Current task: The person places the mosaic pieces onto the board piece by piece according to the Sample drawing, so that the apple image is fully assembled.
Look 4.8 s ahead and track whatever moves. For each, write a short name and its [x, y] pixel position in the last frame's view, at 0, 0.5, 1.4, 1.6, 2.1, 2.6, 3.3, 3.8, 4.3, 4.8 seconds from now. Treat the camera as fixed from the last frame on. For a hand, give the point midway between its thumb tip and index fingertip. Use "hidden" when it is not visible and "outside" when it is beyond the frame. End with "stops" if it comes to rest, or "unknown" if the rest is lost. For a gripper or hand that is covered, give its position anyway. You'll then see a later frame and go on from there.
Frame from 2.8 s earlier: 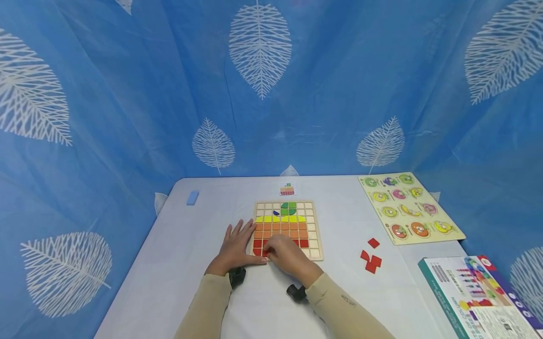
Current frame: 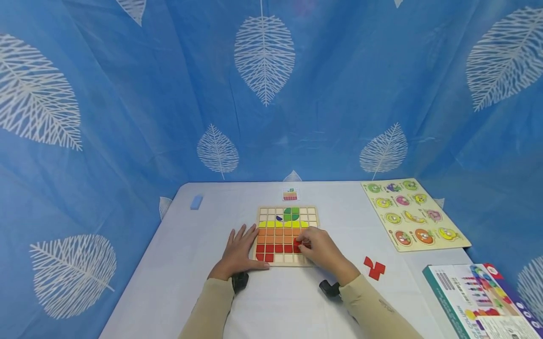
red square mosaic piece: [298, 242] [278, 257] stops
red square mosaic piece: [374, 274] [374, 274] [374, 274] [374, 274] [374, 274] [374, 273] [376, 275] [371, 272] [362, 263] [306, 257]
right hand: [300, 246] [281, 261] [314, 254] [338, 251] [370, 264] [370, 272] [370, 278] [369, 276] [360, 267] [306, 262]

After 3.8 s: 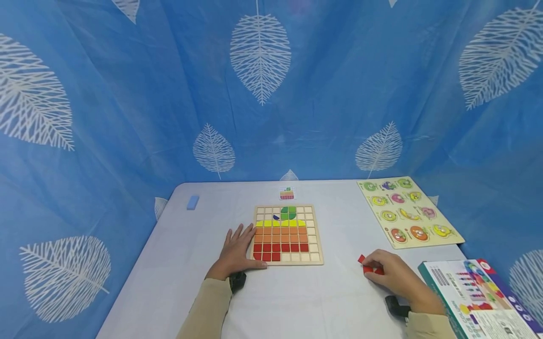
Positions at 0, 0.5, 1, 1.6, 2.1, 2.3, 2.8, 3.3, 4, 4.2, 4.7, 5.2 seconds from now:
red square mosaic piece: [368, 269] [359, 261] [304, 256] [285, 255] stops
red square mosaic piece: [379, 272] [379, 272] [379, 272] [379, 272] [379, 272] [379, 272] [380, 272] [381, 272] [352, 264] [336, 257] [300, 254] [296, 256]
right hand: [366, 273] [357, 265] [304, 261] [284, 261] [286, 260] [291, 259] [351, 254] [380, 272] [352, 268] [337, 261] [301, 257] [298, 258]

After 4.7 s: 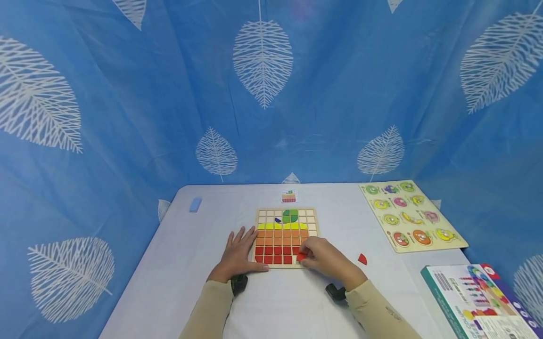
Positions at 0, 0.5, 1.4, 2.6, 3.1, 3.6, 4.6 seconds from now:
red quarter-circle mosaic piece: [362, 259] [362, 259] [362, 259] [350, 262] [315, 257] [306, 257] [306, 258]
right hand: [303, 260] [300, 260] [361, 255] [352, 262] [320, 257] [308, 257] [316, 250]

